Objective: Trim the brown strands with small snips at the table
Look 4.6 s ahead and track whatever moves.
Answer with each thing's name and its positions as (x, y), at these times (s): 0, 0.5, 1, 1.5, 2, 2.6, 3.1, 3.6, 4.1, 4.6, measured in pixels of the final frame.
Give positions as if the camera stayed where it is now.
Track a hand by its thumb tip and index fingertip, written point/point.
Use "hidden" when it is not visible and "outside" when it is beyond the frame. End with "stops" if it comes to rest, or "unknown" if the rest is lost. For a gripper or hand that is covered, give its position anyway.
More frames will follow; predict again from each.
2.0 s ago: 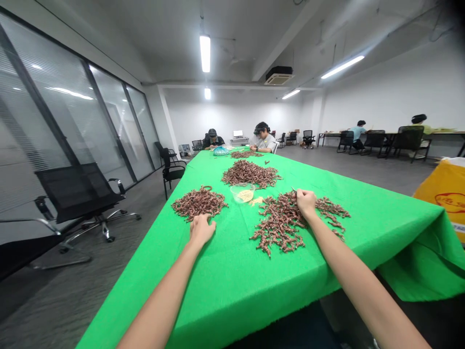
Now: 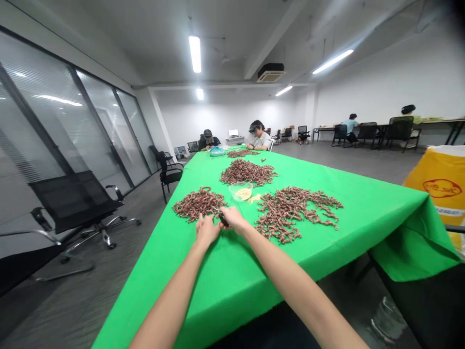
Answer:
small black-handled snips: (223, 219) (221, 227) (222, 227) (229, 222) (230, 222) (229, 223) (230, 222) (232, 217) (233, 208) (234, 209)
right hand: (221, 210)/(218, 219) (216, 218)/(218, 232) (218, 220)/(218, 228) (225, 212)/(226, 222) (225, 213)/(227, 222) (223, 214)/(226, 224) (225, 213)/(227, 223) (230, 209)/(229, 218) (231, 200)/(229, 206) (233, 199)/(231, 208)

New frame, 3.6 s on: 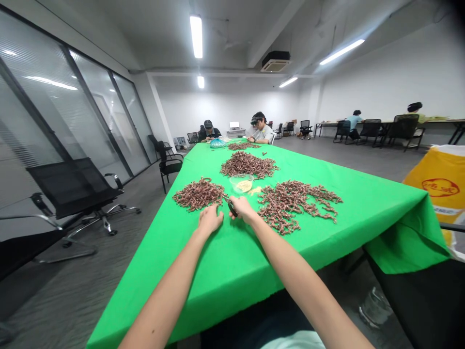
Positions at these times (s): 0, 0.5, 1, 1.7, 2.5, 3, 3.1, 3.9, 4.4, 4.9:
small black-handled snips: (232, 207) (234, 199) (234, 200) (236, 206) (235, 207) (235, 208) (236, 208) (232, 203) (232, 203) (246, 189)
left hand: (222, 212)/(219, 207) (221, 212)/(217, 206) (222, 212)/(218, 206) (222, 212)/(218, 205) (222, 212)/(218, 205) (221, 212)/(217, 205) (222, 212)/(218, 205) (221, 212)/(215, 205) (224, 212)/(219, 205) (254, 228)/(255, 217)
right hand: (230, 200)/(230, 208) (232, 191)/(230, 196) (234, 190)/(232, 199) (234, 198)/(233, 205) (233, 199)/(233, 206) (232, 200)/(232, 206) (231, 200)/(232, 206) (231, 197)/(230, 207) (231, 195)/(230, 205) (249, 182)/(243, 190)

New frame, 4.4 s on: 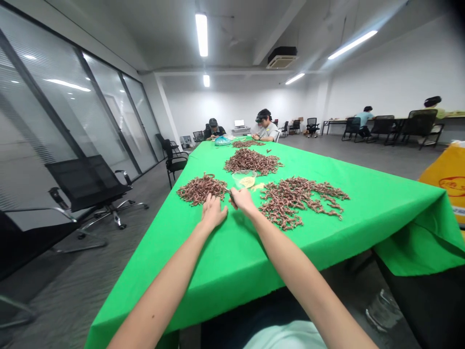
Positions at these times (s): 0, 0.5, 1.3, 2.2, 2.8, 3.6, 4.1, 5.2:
small black-handled snips: (232, 198) (247, 184) (249, 182) (237, 187) (234, 190) (240, 191) (238, 192) (244, 220)
brown knotted strand: hidden hidden hidden (245, 221) (244, 218) (244, 214) (244, 215) (232, 229)
left hand: (226, 207)/(221, 200) (255, 223)/(256, 212) (250, 221)/(247, 216) (243, 224)/(247, 222) (241, 214)/(241, 215) (245, 218)/(246, 219) (244, 219)/(244, 219) (233, 232)/(234, 225)
right hand: (232, 189)/(230, 200) (250, 176)/(244, 184) (253, 177)/(246, 180) (241, 183)/(236, 190) (237, 184)/(235, 195) (243, 183)/(237, 190) (240, 184)/(235, 191) (246, 217)/(246, 218)

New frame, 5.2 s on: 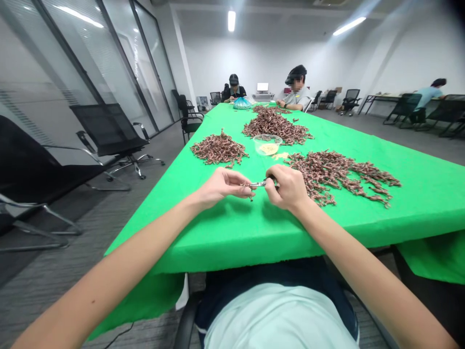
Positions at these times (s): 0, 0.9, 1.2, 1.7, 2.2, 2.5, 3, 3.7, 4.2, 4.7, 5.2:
brown knotted strand: (250, 190) (251, 192) (251, 191) (246, 184) (249, 181) (254, 182) (250, 180) (248, 178) (247, 178) (249, 176) (250, 173)
left hand: (252, 193)/(252, 187) (252, 194)/(253, 189) (252, 194)/(254, 186) (252, 187)/(248, 180) (253, 189)/(250, 183) (255, 187)/(254, 183) (254, 184)/(255, 174) (256, 186)/(252, 180) (257, 185)/(253, 180) (258, 185)/(253, 180) (255, 181)/(253, 176)

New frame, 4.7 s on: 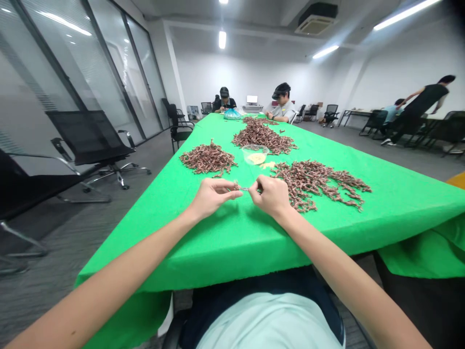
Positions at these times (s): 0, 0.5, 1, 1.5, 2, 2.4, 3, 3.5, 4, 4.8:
brown knotted strand: (236, 187) (237, 184) (237, 184) (237, 186) (238, 187) (238, 187) (227, 184) (226, 185) (230, 190) (226, 191)
left hand: (244, 196)/(241, 191) (242, 192)/(240, 186) (243, 192)/(241, 187) (243, 194)/(240, 187) (242, 196)/(241, 188) (242, 195)/(241, 188) (235, 188)/(232, 185) (229, 186)/(232, 185) (237, 190)/(234, 190) (235, 193)/(230, 192)

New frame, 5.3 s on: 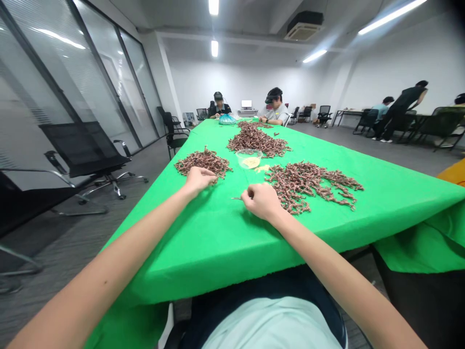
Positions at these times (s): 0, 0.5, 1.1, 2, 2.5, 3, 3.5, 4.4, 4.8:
small black-handled snips: (241, 198) (241, 198) (265, 177) (259, 180) stops
left hand: (222, 178)/(215, 178) (207, 176)/(206, 174) (269, 200)/(275, 194) (261, 189)/(247, 176) (262, 182)/(249, 176) (260, 173)/(255, 174) (261, 171)/(258, 178) (253, 166)/(255, 173) (256, 168)/(254, 173)
right hand: (244, 193)/(248, 201) (245, 192)/(249, 199) (269, 174)/(270, 186) (261, 179)/(263, 189) stops

